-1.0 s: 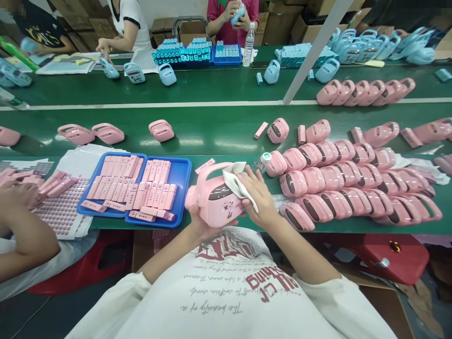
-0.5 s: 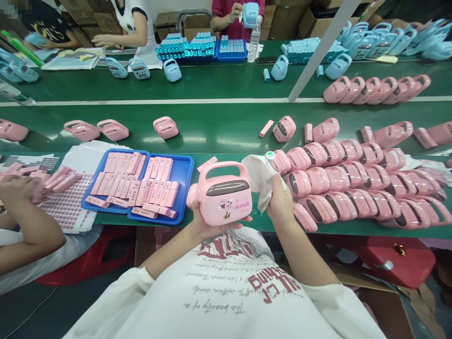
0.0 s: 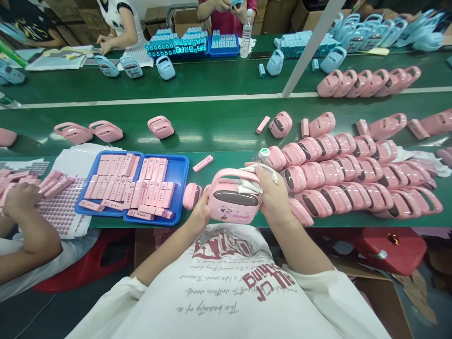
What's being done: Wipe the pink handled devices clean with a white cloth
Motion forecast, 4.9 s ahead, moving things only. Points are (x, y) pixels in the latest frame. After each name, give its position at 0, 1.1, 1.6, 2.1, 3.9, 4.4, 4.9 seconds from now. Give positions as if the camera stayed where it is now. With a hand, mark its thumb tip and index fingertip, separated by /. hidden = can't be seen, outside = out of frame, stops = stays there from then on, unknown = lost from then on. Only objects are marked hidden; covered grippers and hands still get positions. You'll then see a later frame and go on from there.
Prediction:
pink handled device: (234, 197) (199, 182) (198, 180) (199, 179) (218, 171) (218, 161) (216, 161)
white cloth: (260, 179) (277, 144) (288, 150) (300, 155) hidden (208, 181) (214, 177)
clear plastic bottle: (260, 159) (256, 163) (280, 152) (307, 139) (256, 155) stops
left hand: (210, 199)/(224, 187) (202, 206)/(182, 181) (201, 206)/(173, 179) (201, 204)/(174, 173) (199, 170)/(211, 172) (205, 168)/(219, 174) (200, 172)/(223, 170)
right hand: (254, 164)/(243, 166) (278, 145)/(277, 142) unknown

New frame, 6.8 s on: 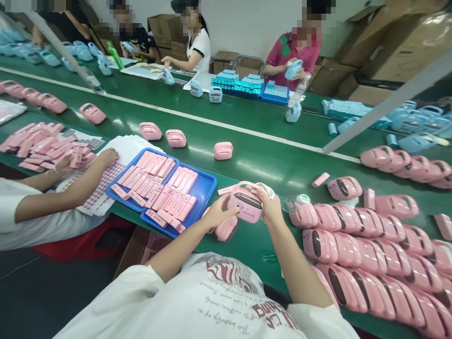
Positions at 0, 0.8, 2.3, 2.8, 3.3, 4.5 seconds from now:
pink handled device: (246, 202) (272, 166) stops
pink handled device: (223, 151) (223, 151) (223, 151) (223, 151) (223, 151) (241, 149)
white cloth: (266, 192) (274, 167) (285, 217) (297, 202) (250, 210) (259, 168)
small pink stick microphone: hidden (196, 177) (271, 251) (261, 228) (239, 232) (264, 150)
left hand: (237, 208)/(234, 194) (198, 187)/(196, 182) (267, 230)/(264, 236) (256, 208)/(258, 229) (243, 201)/(249, 218) (233, 155)/(234, 151)
right hand: (257, 186)/(255, 185) (274, 160)/(271, 163) (292, 233)/(280, 214) (295, 216)/(286, 197) (244, 237)/(236, 218) (267, 164)/(266, 165)

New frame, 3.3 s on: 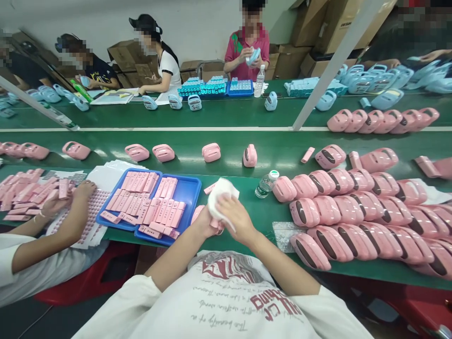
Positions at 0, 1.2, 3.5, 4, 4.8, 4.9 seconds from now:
pink handled device: (211, 153) (217, 154) (249, 203) (233, 196) (229, 203) (233, 205)
white cloth: (221, 198) (235, 161) (341, 237) (301, 193) (242, 205) (247, 208)
clear plastic bottle: (266, 185) (266, 185) (345, 215) (287, 203) (281, 205) (281, 205)
small pink stick microphone: (215, 220) (233, 145) (252, 161) stops
left hand: (219, 193)/(227, 206) (212, 155)/(212, 152) (252, 213)/(242, 198) (234, 205)/(232, 193) (241, 225)/(228, 198) (242, 227)/(228, 198)
right hand: (220, 223)/(211, 209) (240, 154)/(241, 156) (322, 212)/(322, 213) (304, 194)/(303, 188) (232, 233)/(232, 203) (242, 227)/(243, 199)

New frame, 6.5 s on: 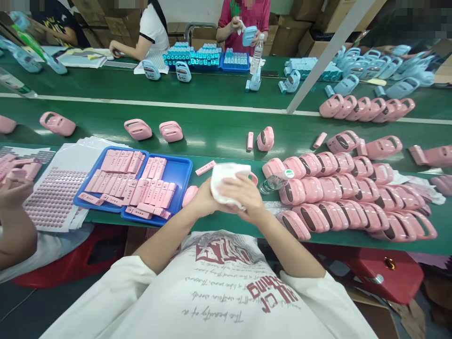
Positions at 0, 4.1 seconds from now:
white cloth: (229, 182) (214, 213)
right hand: (229, 203)/(218, 194) (219, 235)/(205, 226)

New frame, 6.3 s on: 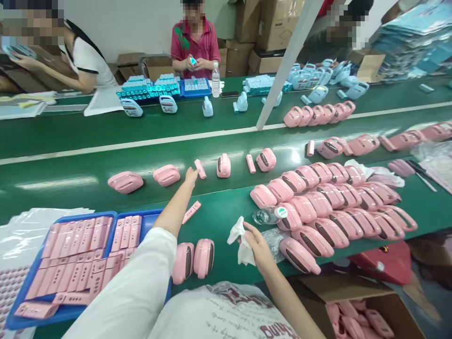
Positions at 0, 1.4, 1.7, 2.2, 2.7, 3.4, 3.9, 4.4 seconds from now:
pink handled device: (167, 175) (167, 175) (167, 175) (167, 175) (167, 175) (208, 200) (230, 242) hidden
white cloth: (242, 241) (243, 274) (242, 262) (227, 235) (218, 222) (269, 212) (299, 216) (256, 237)
clear plastic bottle: (268, 216) (268, 216) (268, 216) (268, 216) (268, 216) (262, 217) (258, 229) (231, 252)
right hand: (243, 233)/(241, 222) (255, 263)/(251, 233) (251, 257)/(243, 244) (232, 240)/(229, 214) (224, 224)/(217, 223) (274, 216)/(270, 203) (303, 212)/(298, 206) (252, 238)/(242, 235)

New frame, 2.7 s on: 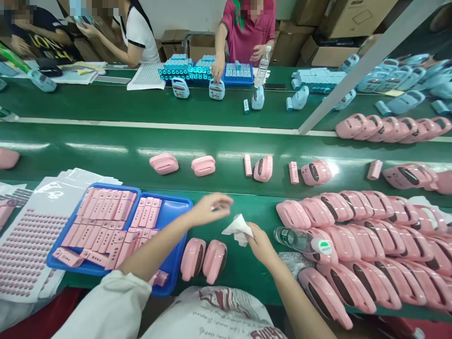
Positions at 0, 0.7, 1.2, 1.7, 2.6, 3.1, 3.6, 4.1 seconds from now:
pink handled device: (203, 166) (231, 201) (247, 250) hidden hidden hidden hidden hidden
white cloth: (239, 229) (303, 236) (343, 255) (283, 262) (271, 262) (268, 263) (267, 265) (263, 270)
clear plastic bottle: (300, 242) (291, 240) (284, 251) (249, 270) (258, 256) (254, 249) (256, 251) (258, 248)
left hand: (226, 207)/(229, 199) (218, 197)/(222, 195) (244, 242)/(255, 232) unknown
right hand: (244, 233)/(236, 229) (308, 243)/(307, 227) (352, 253)/(343, 242) (278, 263)/(265, 254) (273, 253)/(265, 250) (273, 256)/(264, 247) (274, 256)/(267, 251) (266, 261)/(264, 257)

